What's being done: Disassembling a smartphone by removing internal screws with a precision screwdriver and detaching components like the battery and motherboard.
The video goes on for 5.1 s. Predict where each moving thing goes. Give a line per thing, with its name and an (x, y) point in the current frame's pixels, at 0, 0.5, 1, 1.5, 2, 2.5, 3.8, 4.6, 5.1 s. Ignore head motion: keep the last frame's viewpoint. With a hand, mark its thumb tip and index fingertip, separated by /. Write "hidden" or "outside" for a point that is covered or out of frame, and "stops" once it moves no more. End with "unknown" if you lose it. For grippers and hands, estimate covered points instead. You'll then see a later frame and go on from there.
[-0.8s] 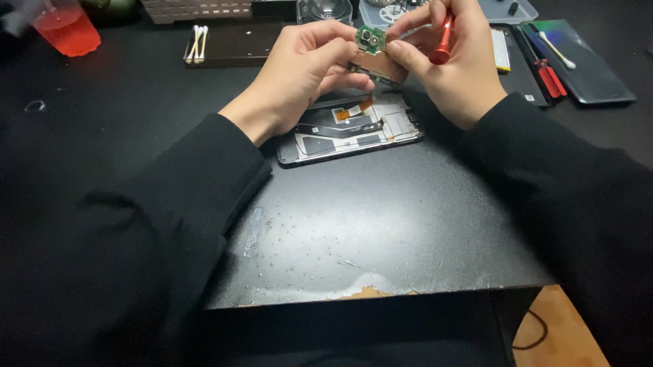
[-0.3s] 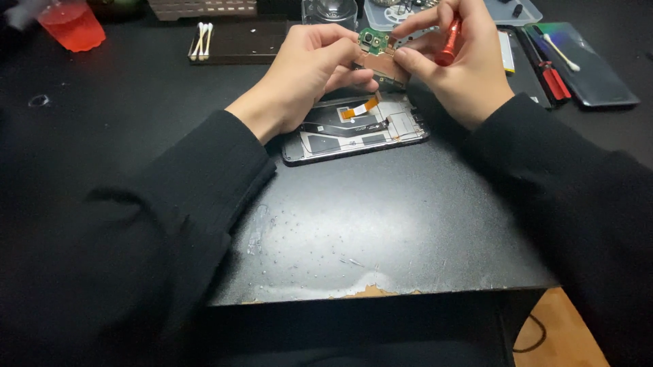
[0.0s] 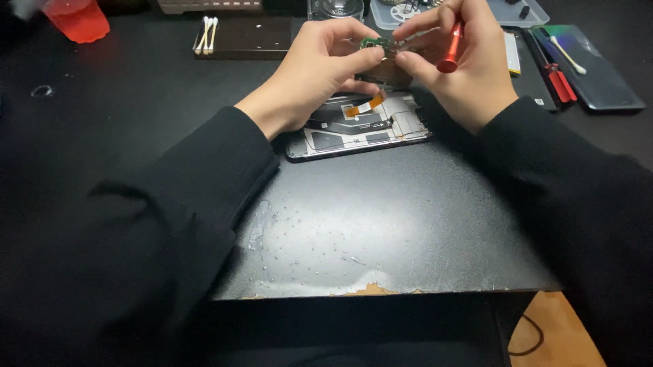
green and copper phone motherboard: (385, 58) (391, 53) (390, 45) (387, 35) (382, 40) (390, 41) (373, 41) (374, 43) (370, 55)
red precision screwdriver: (452, 46) (456, 50) (461, 43) (468, 35) (464, 39) (464, 38) (465, 32) (470, 31) (438, 43)
tiny black camera module: hidden (394, 60) (398, 56) (399, 43) (389, 51) (394, 54) hidden hidden hidden
left hand: (383, 52)/(384, 53) (379, 74)/(381, 59) (386, 74)/(383, 65) (387, 66)/(370, 19) (384, 65)/(373, 18) (393, 72)/(380, 18) (372, 37)/(385, 28) (361, 31)/(380, 26) (367, 38)/(376, 16)
right hand: (400, 56)/(446, 38) (397, 56)/(447, 38) (398, 55)/(453, 28) (409, 50)/(458, 26) (404, 51)/(428, 7) (399, 60)/(421, 14) (406, 29)/(428, 11) (407, 25)/(440, 6) unknown

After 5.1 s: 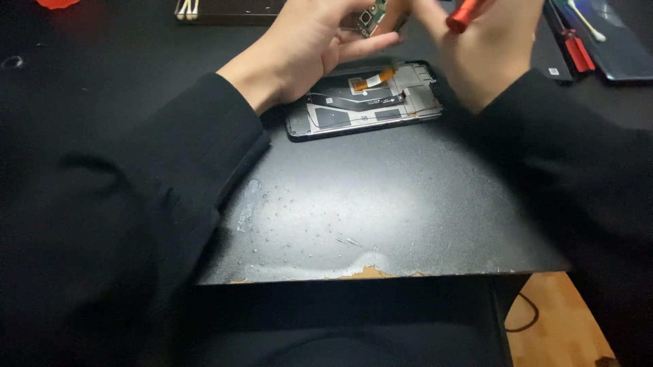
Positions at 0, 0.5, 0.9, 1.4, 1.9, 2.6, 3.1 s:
green and copper phone motherboard: (383, 16) (388, 15) (397, 2) (393, 16) (367, 4) (374, 5) (374, 4)
red precision screwdriver: (457, 8) (423, 20) (433, 16) (456, 1) outside (455, 21) (480, 3)
tiny black camera module: hidden hidden hidden hidden (424, 19) (434, 26) (440, 31)
left hand: outside (396, 17)/(412, 26) (399, 19)/(427, 18) (391, 24)/(417, 17) (351, 10)/outside (355, 13)/(346, 14) (352, 11)/outside

